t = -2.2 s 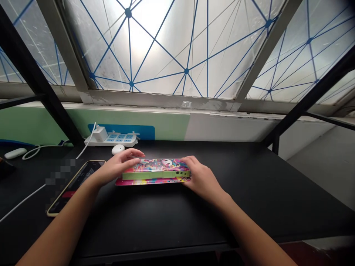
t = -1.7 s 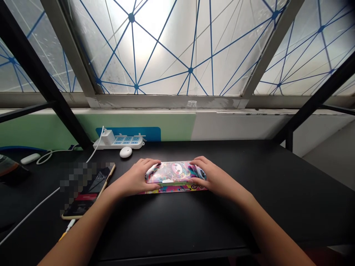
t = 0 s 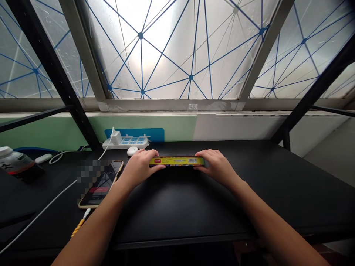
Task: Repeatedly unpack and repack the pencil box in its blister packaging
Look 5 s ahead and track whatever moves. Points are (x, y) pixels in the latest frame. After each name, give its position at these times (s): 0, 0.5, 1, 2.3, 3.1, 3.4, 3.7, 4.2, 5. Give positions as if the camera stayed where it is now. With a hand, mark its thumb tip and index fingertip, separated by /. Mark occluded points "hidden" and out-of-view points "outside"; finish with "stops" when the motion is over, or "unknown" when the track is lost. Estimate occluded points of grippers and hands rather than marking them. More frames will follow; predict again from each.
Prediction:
colorful green-sided pencil box: (176, 161) hidden hidden (167, 163) (171, 160) (177, 160) stops
clear plastic blister tray: (176, 160) hidden hidden (167, 165) (172, 161) (179, 161) stops
printed cardboard backing card: (176, 157) (178, 161) (180, 161) (213, 163) (212, 190) (188, 189) (183, 187) (183, 189) (181, 186)
left hand: (164, 165)/(158, 160) (164, 175)/(165, 165) (165, 168)/(159, 151) (167, 173)/(167, 157) (168, 166)/(164, 157) (174, 165)/(169, 161) (173, 164)/(171, 156) stops
right hand: (195, 166)/(194, 158) (186, 176)/(180, 160) (180, 184)/(174, 164) (192, 170)/(181, 157) (191, 201)/(176, 193) (154, 209)/(152, 192) (155, 203)/(148, 187) (155, 206)/(149, 193) (188, 159)/(187, 155)

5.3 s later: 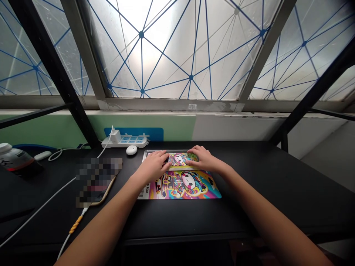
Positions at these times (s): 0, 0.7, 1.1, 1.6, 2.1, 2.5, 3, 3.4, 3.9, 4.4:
colorful green-sided pencil box: (175, 160) (174, 159) (176, 160) (177, 183) (176, 183) (179, 185) (180, 184) (182, 184) (176, 180) (174, 177)
clear plastic blister tray: (176, 160) (175, 160) (176, 158) (175, 153) stops
left hand: (171, 163)/(170, 156) (165, 161)/(162, 147) (160, 165)/(161, 153) (155, 196)/(157, 178) (152, 194)/(149, 168) (155, 200)/(144, 165) (156, 194)/(151, 176) (157, 193)/(156, 186) (154, 191)/(149, 167) (151, 187)/(150, 168)
right hand: (186, 162)/(186, 154) (187, 165)/(188, 153) (193, 167)/(193, 158) (195, 195)/(191, 184) (197, 195)/(192, 175) (201, 161)/(202, 166) (205, 196)/(199, 175) (204, 173)/(205, 168) (175, 174)/(177, 170) (177, 170)/(180, 164)

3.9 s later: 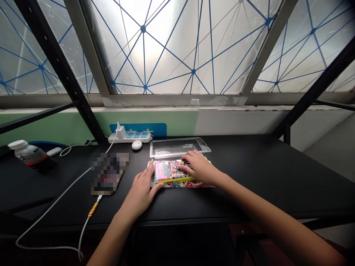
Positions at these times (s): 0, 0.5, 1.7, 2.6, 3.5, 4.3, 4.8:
colorful green-sided pencil box: (180, 171) (178, 168) (181, 163) (179, 145) (174, 144) (169, 161) (170, 161)
clear plastic blister tray: (180, 147) (180, 147) (180, 147) (180, 144) (175, 144) (170, 161) (171, 161)
printed cardboard backing card: (182, 181) (182, 181) (182, 181) (182, 181) (187, 179) (217, 168) (227, 163)
left hand: (160, 182)/(155, 160) (158, 177)/(156, 161) (160, 172)/(152, 152) (165, 149)/(161, 143) (186, 142)/(181, 136) (186, 160)/(183, 151) (186, 160)/(182, 150)
right hand: (179, 166)/(181, 162) (181, 162)/(184, 157) (213, 170)/(209, 155) (194, 156)/(190, 145) (188, 163)/(193, 161) (209, 148)/(213, 152) (205, 150)/(209, 155)

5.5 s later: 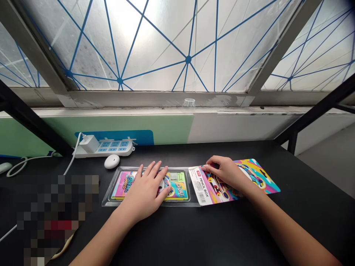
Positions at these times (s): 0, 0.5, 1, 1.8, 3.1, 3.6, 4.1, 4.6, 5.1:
colorful green-sided pencil box: (150, 186) (151, 186) (152, 186) (151, 186) (152, 185) (152, 186) (157, 191) (156, 192) hidden
printed cardboard backing card: (232, 181) (230, 186) (231, 186) (232, 185) (234, 185) (229, 187) (219, 189) (215, 188) (176, 185)
left hand: (170, 187)/(168, 168) (171, 185)/(169, 169) (171, 183)/(168, 168) (171, 184)/(168, 168) (171, 184)/(167, 167) (173, 185)/(169, 168) (189, 179)/(189, 168) (125, 175)/(138, 159) (114, 171)/(128, 157)
right hand: (203, 166)/(208, 170) (197, 168)/(202, 174) (198, 167)/(203, 172) (201, 166)/(206, 170) (205, 164)/(209, 169) (199, 168)/(203, 173) (188, 168)/(189, 164) (168, 229)/(184, 186) (160, 211)/(156, 190)

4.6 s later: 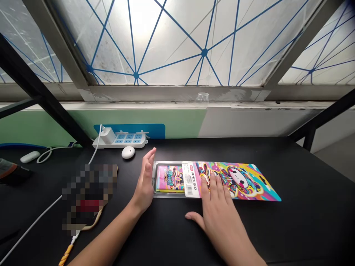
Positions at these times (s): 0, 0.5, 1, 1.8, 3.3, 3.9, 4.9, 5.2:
colorful green-sided pencil box: (175, 180) hidden hidden hidden (182, 170) (182, 174) hidden hidden
clear plastic blister tray: (175, 180) hidden hidden hidden (184, 170) (183, 174) hidden hidden
printed cardboard backing card: (229, 180) (189, 178) (189, 176) (185, 174) (184, 163) (184, 166) (183, 165) (189, 167)
left hand: (147, 163)/(156, 150) (136, 159)/(146, 148) (142, 155)/(144, 145) (146, 153)/(152, 155) (173, 183)/(174, 159) (162, 167)/(152, 146) (162, 167)/(158, 152) (164, 169)/(158, 151)
right hand: (184, 214)/(198, 177) (179, 196)/(173, 179) (205, 164)/(202, 158) (205, 169)/(215, 162) (200, 180)/(206, 156) (199, 177)/(208, 160) (192, 189)/(185, 167) (201, 184)/(193, 170)

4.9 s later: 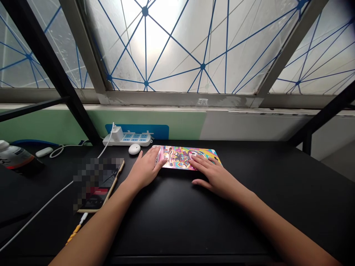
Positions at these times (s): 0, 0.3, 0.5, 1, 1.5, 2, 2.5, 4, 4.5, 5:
colorful green-sided pencil box: hidden hidden hidden hidden (183, 159) (178, 159) (167, 157) (167, 157) (163, 155) (182, 157)
clear plastic blister tray: hidden hidden hidden hidden (183, 160) (178, 160) (167, 158) (167, 158) (164, 155) (185, 157)
printed cardboard backing card: (185, 158) (190, 160) (199, 160) (204, 159) (228, 161) (223, 161) (212, 159) (221, 159) (242, 165) (185, 187)
left hand: (166, 159)/(163, 147) (167, 161)/(162, 146) (163, 161)/(162, 154) (168, 159)/(167, 167) (164, 160)/(164, 168) (161, 157)/(160, 165) (154, 156)/(154, 149) (177, 161)/(177, 152) (171, 157)/(171, 151) (190, 159)/(188, 155)
right hand: (193, 181)/(187, 161) (202, 176)/(194, 164) (210, 166)/(205, 163) (186, 183)/(181, 160) (214, 164)/(209, 163) (190, 178)/(184, 160) (200, 171)/(193, 157) (203, 165)/(191, 155) (223, 163)/(205, 151) (148, 213)/(147, 192)

